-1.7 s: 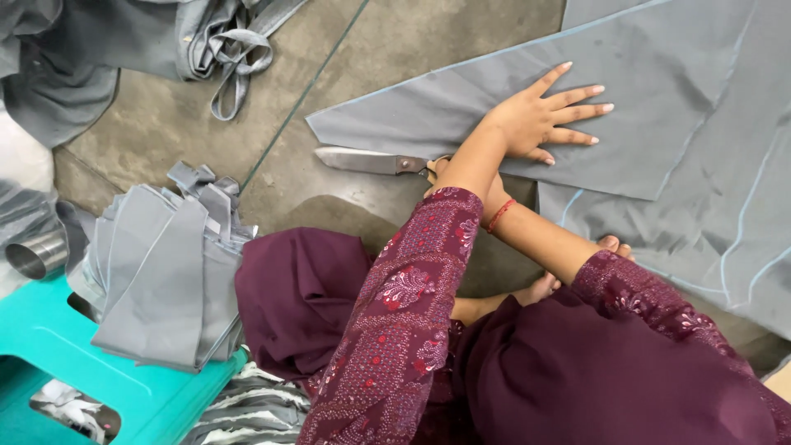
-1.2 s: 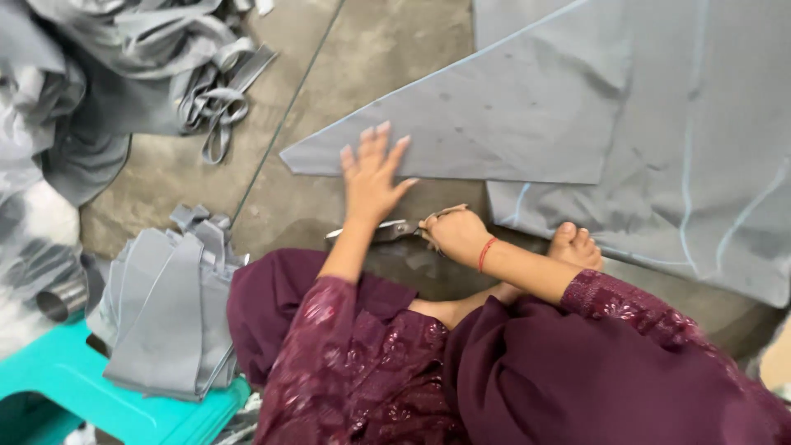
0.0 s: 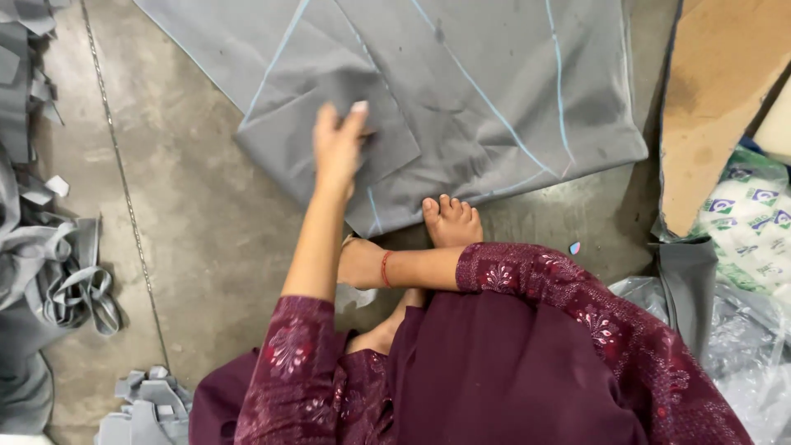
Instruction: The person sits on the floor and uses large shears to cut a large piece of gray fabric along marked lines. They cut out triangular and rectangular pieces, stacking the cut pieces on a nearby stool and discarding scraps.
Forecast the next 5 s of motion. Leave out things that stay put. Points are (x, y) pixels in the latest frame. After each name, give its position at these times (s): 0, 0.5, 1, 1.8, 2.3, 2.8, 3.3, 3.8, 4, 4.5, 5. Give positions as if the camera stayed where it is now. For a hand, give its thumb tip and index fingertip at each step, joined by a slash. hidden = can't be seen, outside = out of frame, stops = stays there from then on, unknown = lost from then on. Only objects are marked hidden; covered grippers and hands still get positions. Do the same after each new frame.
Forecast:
large metal shears: (347, 240) (320, 286) (319, 293) (318, 290) (315, 288) (299, 298) (287, 310) (288, 311) (293, 309) (291, 309) (307, 352)
triangular gray fabric piece: (328, 130) (353, 128) (362, 131) (336, 132) (329, 133) (137, 353) outside outside outside outside (153, 440)
left hand: (362, 108)/(350, 112) (293, 161)/(259, 150) (305, 119)/(275, 93) (271, 157)/(235, 150) (285, 169)/(283, 168) (74, 421)/(88, 387) outside outside outside outside (288, 312)/(288, 295)
right hand: (344, 279)/(351, 278) (342, 281)/(348, 274) (339, 283)/(347, 278) (340, 280)/(349, 271) (336, 278)/(346, 269) (332, 287)/(326, 275) (327, 285)/(319, 266) (329, 285)/(324, 265) (333, 284)/(330, 262) (332, 285)/(329, 264) (335, 329)/(335, 316)

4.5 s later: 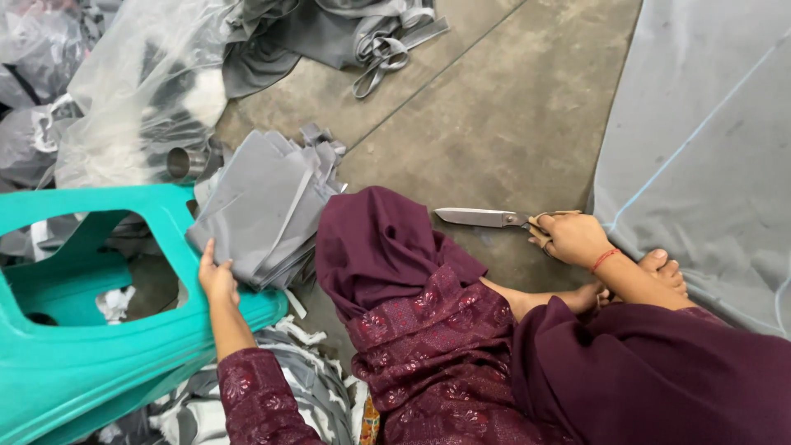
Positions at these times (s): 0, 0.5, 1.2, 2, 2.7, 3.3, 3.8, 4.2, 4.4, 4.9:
large metal shears: (509, 219) (509, 250) (786, 327) outside outside stops
triangular gray fabric piece: (257, 210) (277, 176) stops
large gray fabric with blue lines: (717, 130) (717, 130) outside outside outside outside outside outside outside outside
left hand: (231, 262)/(211, 237) (439, 219)/(445, 210) (645, 276)/(644, 243) (650, 368)/(641, 328) (686, 388)/(667, 367) (762, 279)/(770, 259) (643, 251)/(629, 244) (644, 263)/(620, 257) (644, 263)/(620, 259) (658, 265)/(640, 237)
right hand: (531, 237)/(540, 224) (524, 262)/(526, 255) (748, 384)/(770, 339) outside outside outside outside outside outside outside

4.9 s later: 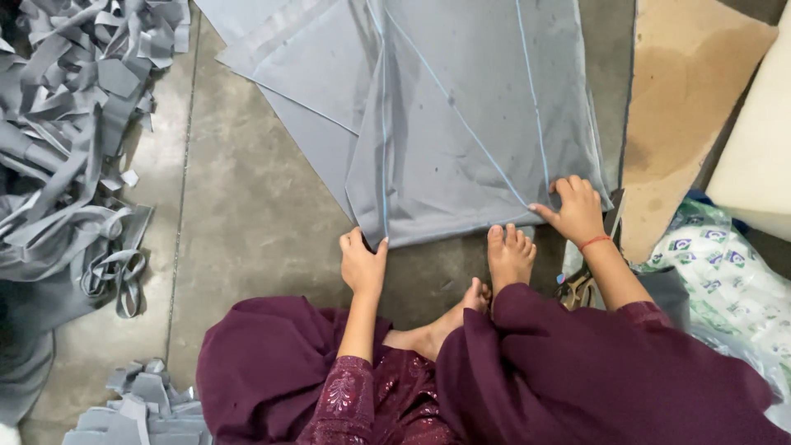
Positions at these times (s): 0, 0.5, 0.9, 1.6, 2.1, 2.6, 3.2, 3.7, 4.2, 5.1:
large gray fabric with blue lines: (433, 105) (425, 101) (420, 110) (428, 119) (402, 107) (401, 102) (410, 101) (426, 99) (431, 115) (399, 97)
left hand: (386, 241)/(362, 235) (382, 242)/(356, 232) (360, 223)/(329, 214) (230, 101)/(199, 93) (161, 36)/(141, 33) (168, 24)/(147, 7) (363, 102)/(333, 63) unknown
right hand: (532, 208)/(554, 196) (525, 216)/(552, 193) (519, 224)/(545, 197) (519, 235)/(537, 210) (519, 233)/(536, 214) (526, 233)/(543, 214) (532, 216)/(549, 204) (511, 158)/(532, 104) (515, 147)/(534, 105) (579, 155)/(598, 156)

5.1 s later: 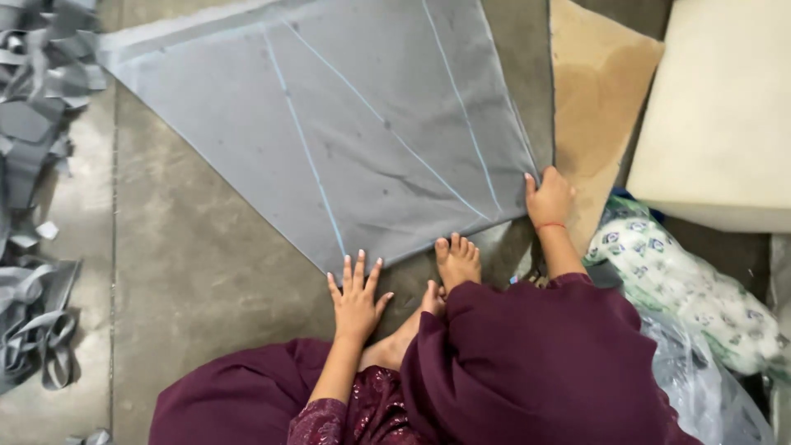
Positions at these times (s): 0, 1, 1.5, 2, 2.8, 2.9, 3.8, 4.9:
large metal shears: (535, 260) (535, 260) (535, 260) (557, 245) hidden hidden (361, 249) (376, 168)
large gray fabric with blue lines: (358, 130) (375, 115) (368, 110) stops
left hand: (392, 298)/(378, 264) (394, 288)/(381, 255) (393, 287)/(382, 254) (394, 287)/(382, 254) (432, 294)/(428, 292) (434, 289)/(430, 286) (388, 308)/(366, 267) (390, 314)/(370, 266)
right hand: (529, 178)/(545, 179) (471, 127)/(496, 96) (515, 243)/(530, 217) (448, 235)/(463, 223) (452, 227)/(460, 218) (466, 232)/(475, 224) (409, 245)/(432, 257) (397, 171)/(406, 192)

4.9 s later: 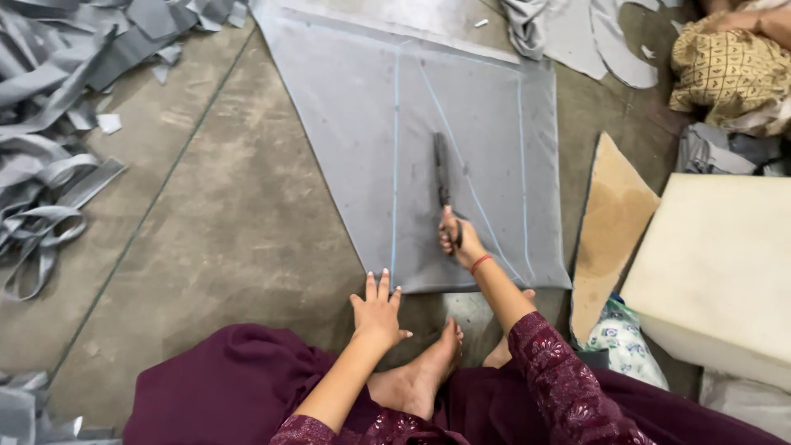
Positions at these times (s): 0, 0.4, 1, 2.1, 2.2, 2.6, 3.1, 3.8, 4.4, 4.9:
large metal shears: (444, 195) (552, 215) (445, 305) (409, 310) (410, 310) (413, 314) (419, 311) (428, 286) (432, 286) (432, 271)
large gray fabric with blue lines: (433, 155) (433, 155) (442, 168) (437, 173) (438, 174) (437, 172) (434, 168) stops
left hand: (409, 336)/(397, 285) (407, 337)/(396, 286) (370, 267)/(363, 260) (390, 286)/(387, 267) (392, 287)/(385, 266) (392, 289)/(381, 264) (390, 289)/(380, 264) (392, 293)/(383, 266) (393, 280)/(388, 268) (392, 290)/(382, 254)
right hand: (448, 208)/(444, 229) (544, 217)/(530, 237) (461, 348)/(452, 385) (417, 354)/(404, 384) (416, 355)/(405, 384) (411, 358)/(406, 386) (409, 354)/(405, 386) (402, 322)/(402, 351) (408, 320)/(402, 350) (409, 302)/(393, 327)

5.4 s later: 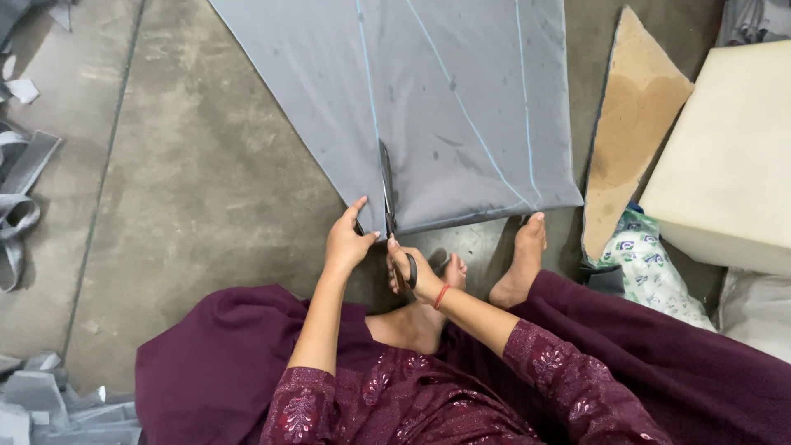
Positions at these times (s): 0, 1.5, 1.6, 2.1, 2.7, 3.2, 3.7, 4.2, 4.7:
large metal shears: (389, 215) (386, 157) (385, 159) (386, 135) (382, 122) (379, 83) (376, 46) (375, 42) (370, 8)
large gray fabric with blue lines: (423, 87) (419, 87) (419, 86) (424, 87) (419, 79) (413, 67) (414, 55) (414, 44) (414, 32)
left hand: (377, 235)/(364, 196) (375, 239)/(365, 199) (375, 239)/(366, 199) (372, 238)/(367, 200) (370, 236)/(366, 198) (365, 228)/(365, 193) (364, 222)/(365, 188) stops
right hand: (394, 238)/(390, 267) (384, 176)/(385, 209) (382, 178)/(386, 208) (381, 149)/(382, 184) (379, 137)/(384, 170) (377, 97)/(383, 133) (377, 58)/(378, 102) (373, 51)/(381, 92) (365, 18)/(375, 59)

